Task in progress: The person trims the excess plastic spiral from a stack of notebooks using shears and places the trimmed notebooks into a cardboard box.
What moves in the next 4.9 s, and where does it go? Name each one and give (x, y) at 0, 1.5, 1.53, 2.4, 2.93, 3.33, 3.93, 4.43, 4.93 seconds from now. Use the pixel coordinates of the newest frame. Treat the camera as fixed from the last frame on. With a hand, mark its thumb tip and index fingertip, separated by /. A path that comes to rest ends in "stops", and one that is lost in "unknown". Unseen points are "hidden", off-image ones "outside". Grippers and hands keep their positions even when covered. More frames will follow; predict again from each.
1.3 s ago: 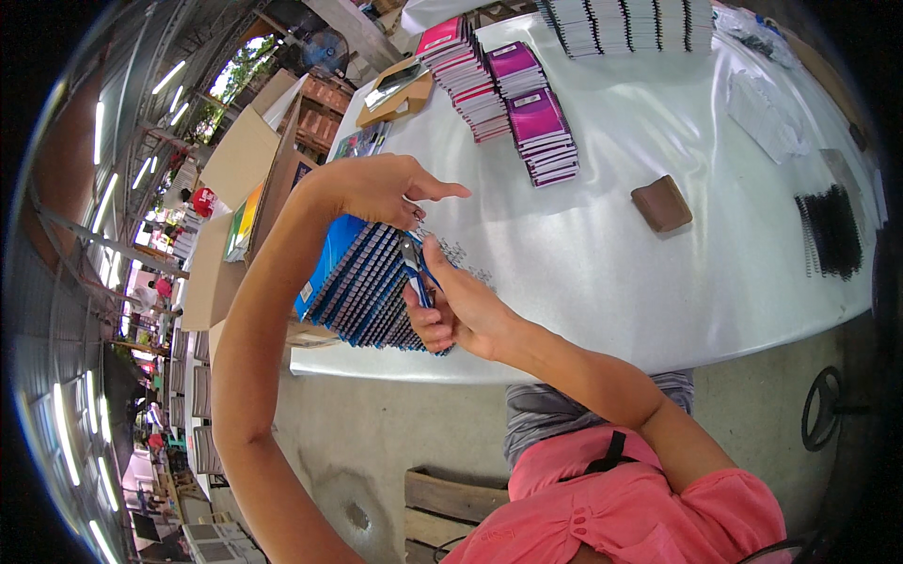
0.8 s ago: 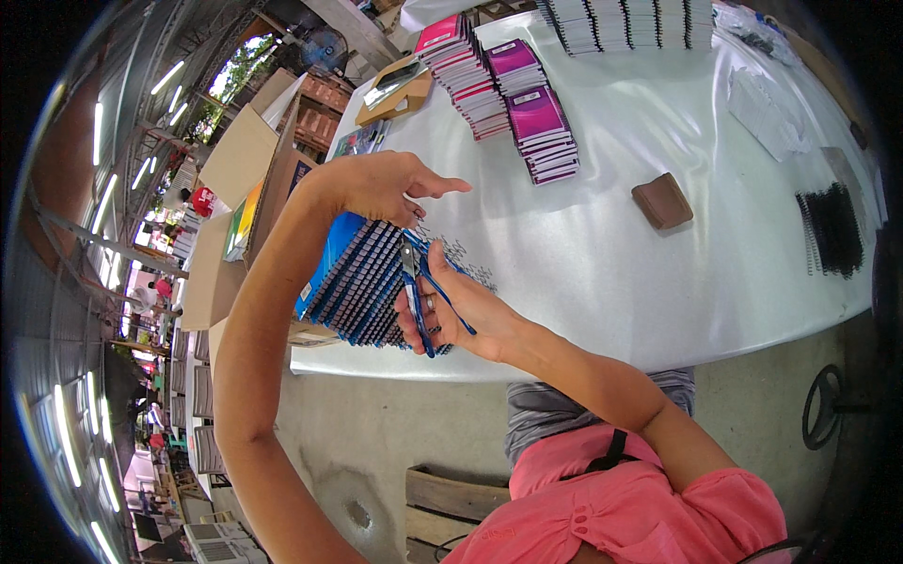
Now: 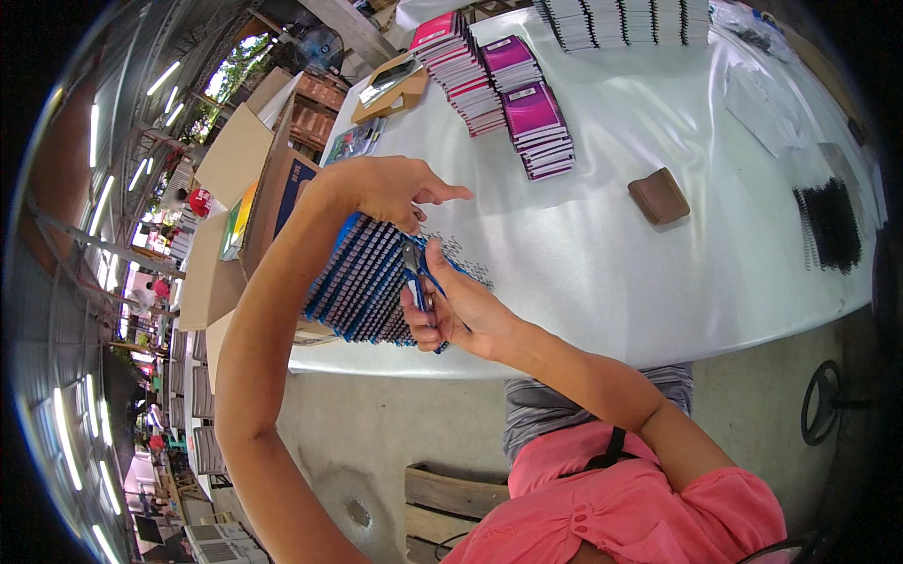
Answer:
blue-handled cutting pliers: (418, 274) (426, 288) (427, 292) (432, 302) (439, 297) (440, 294) (444, 299) stops
left hand: (408, 233)/(468, 194) (411, 244)/(468, 221) (410, 242)/(467, 221) (416, 239)/(472, 235) (419, 245)/(459, 236) (429, 240)/(452, 237) (432, 253)/(465, 239) (430, 248)/(463, 238) (437, 261)/(469, 242)
right hand: (439, 237)/(407, 305) (445, 260)/(417, 324) (444, 262)/(417, 326) (449, 265)/(423, 329) (456, 263)/(431, 325) (461, 260)/(425, 319) (465, 266)/(429, 323) (461, 268)/(429, 329) (467, 269)/(438, 325)

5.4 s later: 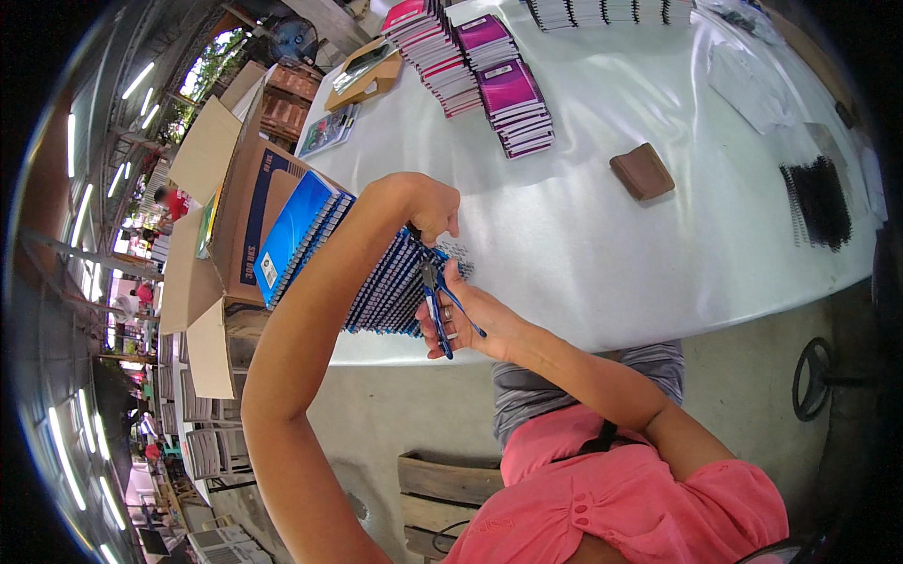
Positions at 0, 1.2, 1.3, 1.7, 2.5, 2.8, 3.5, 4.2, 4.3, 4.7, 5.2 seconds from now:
blue-handled cutting pliers: (436, 290) (437, 294) (437, 293) (441, 290) (443, 290) (447, 296) (453, 300) (453, 295) (453, 293) (462, 292) (466, 294)
left hand: (419, 243)/(447, 231) (423, 244)/(458, 231) (422, 244)/(456, 230) (425, 246)/(462, 228) (428, 248)/(468, 233) (430, 252)/(483, 235) (433, 254)/(468, 247) (436, 253)/(469, 249) (436, 252)/(467, 252) stops
right hand: (455, 254)/(427, 316) (459, 261)/(426, 318) (459, 260)/(426, 318) (460, 256)/(441, 315) (462, 258)/(435, 315) (464, 263)/(439, 320) (466, 270)/(441, 325) (465, 267)/(445, 321) (469, 267)/(452, 321) (478, 263)/(452, 316) (476, 262)/(456, 315)

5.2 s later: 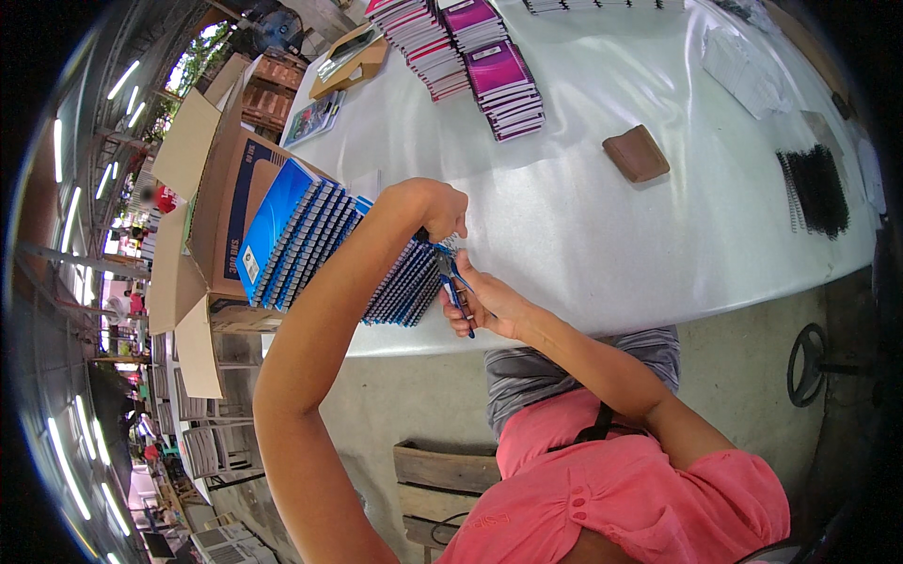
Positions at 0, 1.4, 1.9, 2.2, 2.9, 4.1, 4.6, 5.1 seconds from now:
blue-handled cutting pliers: (453, 283) (568, 208) (568, 208) (568, 208) (588, 207) (611, 206) (487, 304) (471, 297)
pile of black spiral clippings: (452, 246) (452, 246) (452, 246) (510, 265) (531, 255) (528, 170) stops
left hand: (420, 233)/(453, 232) (455, 167)/(472, 128) (391, 280)/(432, 214) (430, 330)/(455, 283) (534, 286)/(502, 245) (514, 172)/(501, 138) (436, 257)/(476, 225) (435, 240)/(481, 229)
right hand: (464, 249)/(445, 304) (456, 238)/(426, 221) (435, 232)/(424, 228) (483, 261)/(475, 255) (602, 228)/(601, 192) (596, 214)/(588, 209) (483, 272)/(446, 320) (466, 261)/(437, 312)

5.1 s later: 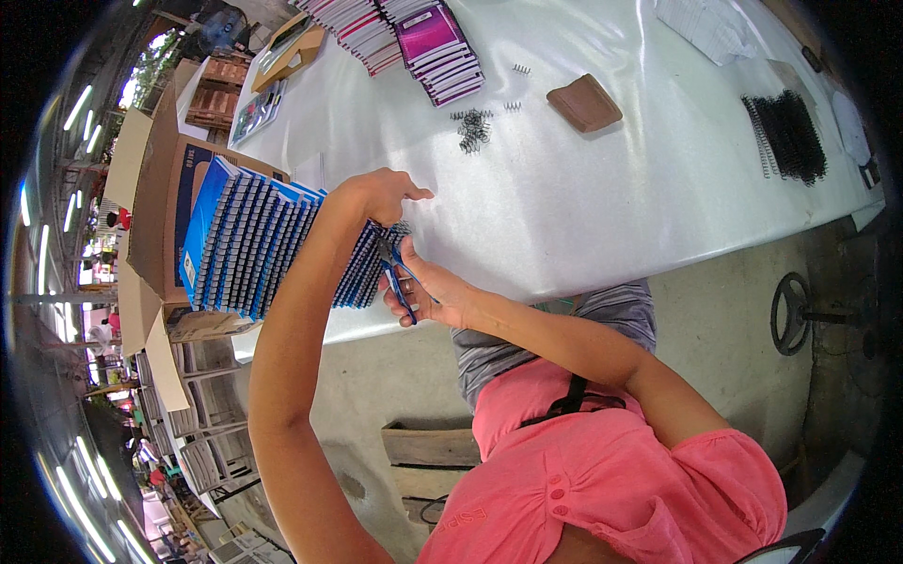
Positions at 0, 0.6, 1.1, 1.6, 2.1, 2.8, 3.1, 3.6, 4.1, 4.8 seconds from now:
left hand: (378, 215)/(427, 198) (381, 217)/(431, 198) (381, 212)/(419, 190) (384, 214)/(424, 193) (385, 219)/(429, 195) (384, 218)/(428, 194) (387, 218)/(428, 195) (391, 218)/(426, 181) (398, 222)/(431, 176) (402, 216)/(432, 178)

